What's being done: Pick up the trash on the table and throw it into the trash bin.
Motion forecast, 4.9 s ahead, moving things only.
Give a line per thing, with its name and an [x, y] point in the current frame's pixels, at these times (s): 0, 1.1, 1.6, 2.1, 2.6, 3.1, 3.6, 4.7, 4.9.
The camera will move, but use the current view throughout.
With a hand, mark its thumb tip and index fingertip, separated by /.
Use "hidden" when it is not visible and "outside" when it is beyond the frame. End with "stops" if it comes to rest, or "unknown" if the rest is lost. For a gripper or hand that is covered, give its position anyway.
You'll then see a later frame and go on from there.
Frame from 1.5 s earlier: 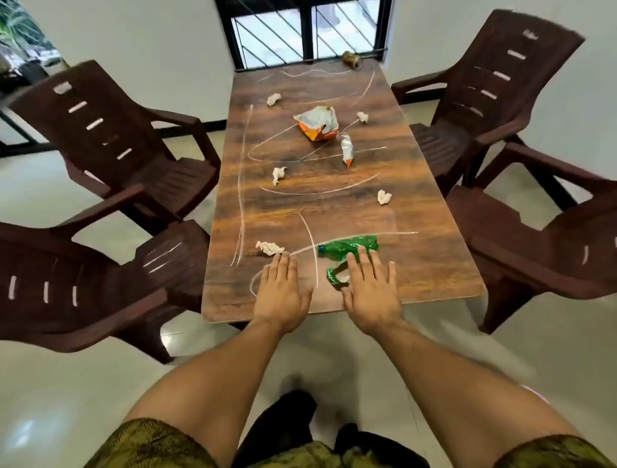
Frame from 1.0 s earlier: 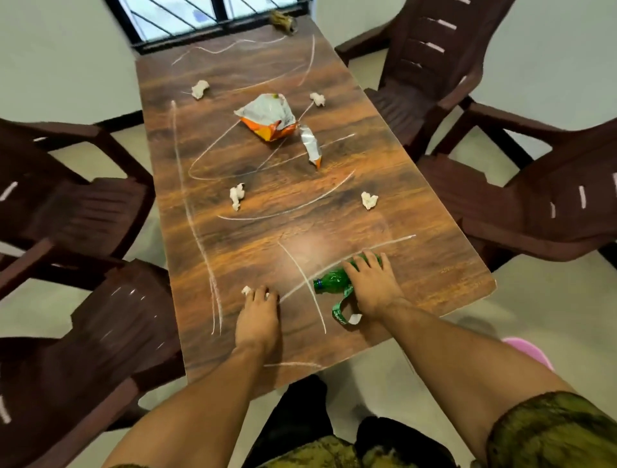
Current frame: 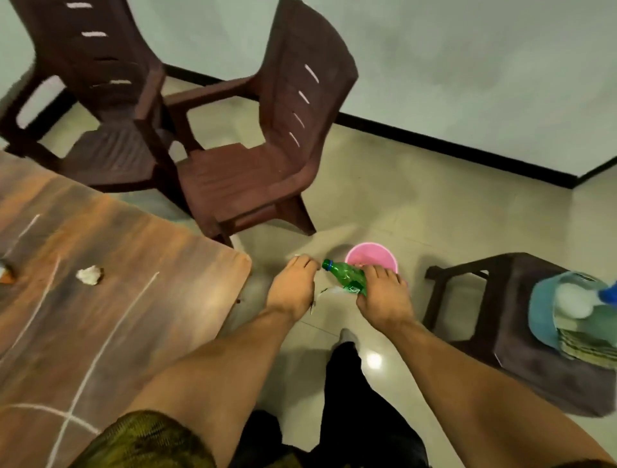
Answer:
crumpled white paper: outside outside outside outside outside outside outside outside [27, 438]
crumpled white paper: [90, 276] [90, 276] [90, 276] [90, 276] [90, 276] [90, 276] [90, 276] [65, 327] [89, 387]
left hand: [303, 280]/[317, 264] [365, 268]/[367, 263] [371, 265]/[364, 255] [326, 286]/[325, 260] [74, 466]/[67, 429] outside outside outside [16, 403]/[30, 400]
right hand: [363, 293]/[363, 268] [389, 276]/[391, 279] [383, 275]/[385, 278] [342, 296]/[346, 278] [107, 441]/[121, 393] outside/[0, 454] outside [54, 357]/[62, 339] [73, 425]/[84, 398]

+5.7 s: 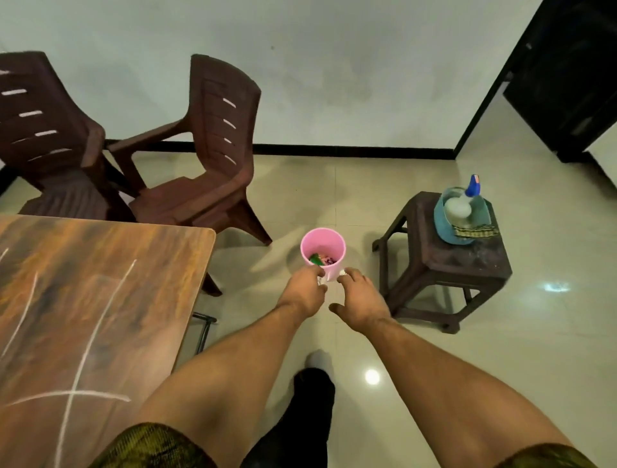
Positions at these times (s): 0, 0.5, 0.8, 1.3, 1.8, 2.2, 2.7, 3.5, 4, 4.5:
crumpled white paper: [321, 280] [317, 218] [312, 233] [315, 242] hidden hidden hidden hidden hidden hidden
crumpled white paper: [342, 273] [339, 210] [331, 228] [328, 233] hidden hidden hidden hidden hidden hidden
left hand: [322, 286]/[324, 275] [315, 217]/[319, 213] [312, 230]/[313, 228] [320, 242]/[319, 238] [316, 231]/[309, 222] [274, 257]/[260, 246] outside outside outside outside
right hand: [330, 304]/[338, 278] [334, 225]/[335, 210] [331, 240]/[328, 230] [327, 245]/[322, 238] [320, 230]/[318, 223] [275, 255]/[270, 241] outside/[87, 465] outside outside outside

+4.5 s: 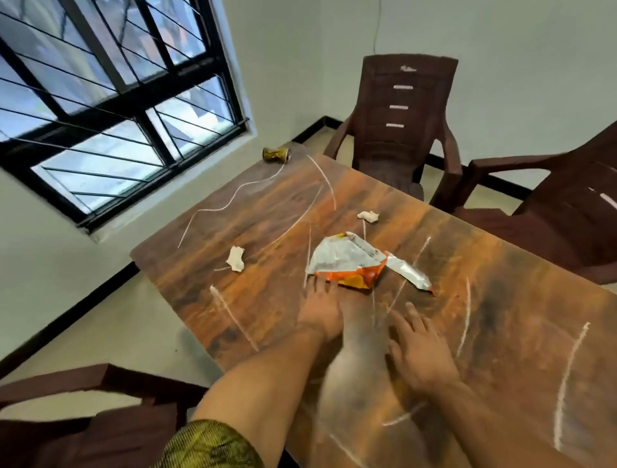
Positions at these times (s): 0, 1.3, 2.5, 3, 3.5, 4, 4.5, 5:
crumpled white paper: [235, 259] hidden hidden hidden hidden outside outside hidden
torn orange and silver snack bag: [347, 261] [581, 383] outside outside outside outside outside outside
left hand: [335, 302]/[330, 279] [486, 360]/[482, 352] outside outside outside outside outside outside
right hand: [391, 338]/[392, 311] outside outside outside outside outside/[615, 373] outside outside

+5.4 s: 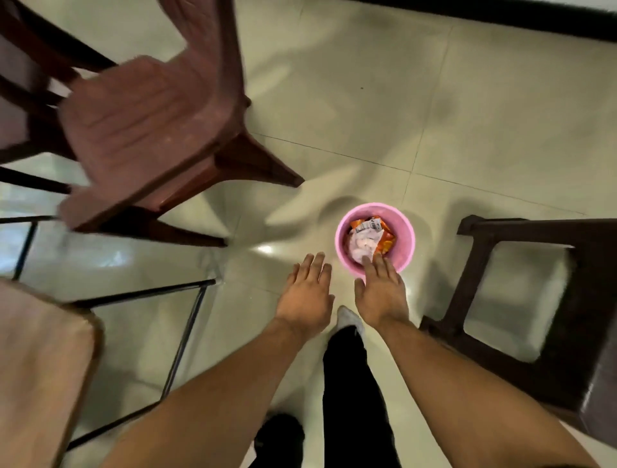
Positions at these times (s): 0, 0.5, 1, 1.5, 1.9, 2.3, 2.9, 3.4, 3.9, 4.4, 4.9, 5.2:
left hand: [332, 290]/[326, 257] outside outside outside outside outside outside outside outside outside outside outside
right hand: [359, 281]/[367, 256] outside outside outside outside outside outside outside outside outside outside outside

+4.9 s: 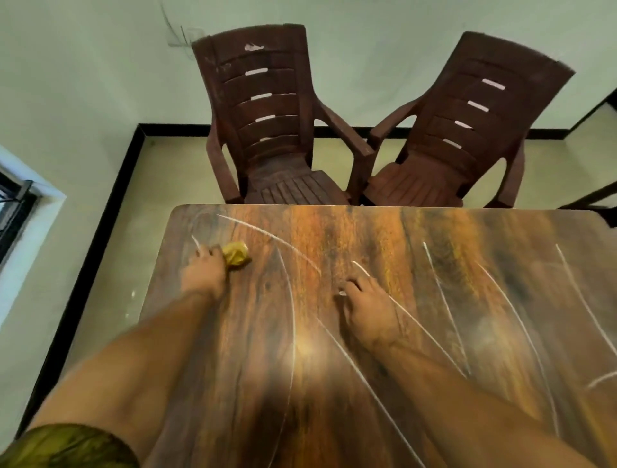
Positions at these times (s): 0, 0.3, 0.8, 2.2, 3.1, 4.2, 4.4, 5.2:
crumpled white paper: [342, 292] [427, 344] outside outside hidden hidden hidden hidden
crushed gold can: [231, 255] [375, 317] [579, 435] outside [592, 234] [528, 236] [520, 236] [506, 235]
left hand: [218, 271]/[213, 250] [364, 340]/[365, 309] outside/[615, 450] outside outside [558, 222]/[540, 207] [555, 225]/[537, 211] outside
right hand: [344, 298]/[340, 288] [434, 352]/[428, 343] outside outside outside [558, 211]/[554, 204] [551, 217]/[544, 205] outside

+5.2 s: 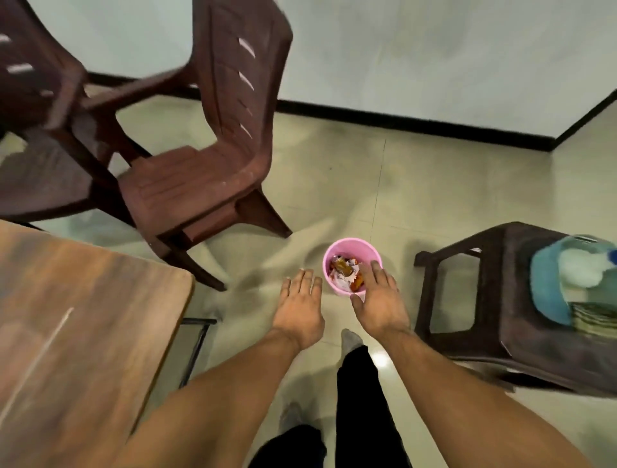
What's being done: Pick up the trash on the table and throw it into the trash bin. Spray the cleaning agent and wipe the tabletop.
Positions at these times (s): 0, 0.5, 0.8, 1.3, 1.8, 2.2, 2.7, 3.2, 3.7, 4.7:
spray bottle with blue nozzle: [588, 266] [588, 266] [588, 266] [588, 266] [600, 262] outside [463, 296] outside [113, 389] [22, 345]
green checked cloth: [594, 319] [594, 319] [594, 319] [594, 319] [595, 315] outside [575, 314] [260, 388] [138, 253] [20, 263]
left hand: [317, 312]/[316, 273] [372, 336]/[380, 273] [504, 321]/[513, 267] outside/[616, 267] outside outside [498, 261]/[474, 273] outside [82, 351]/[69, 377] outside
right hand: [353, 295]/[362, 262] [457, 343]/[478, 297] [614, 336]/outside outside outside/[599, 306] outside [581, 311]/[567, 306] [252, 381]/[241, 391] [117, 259]/[122, 250] [30, 304]/outside

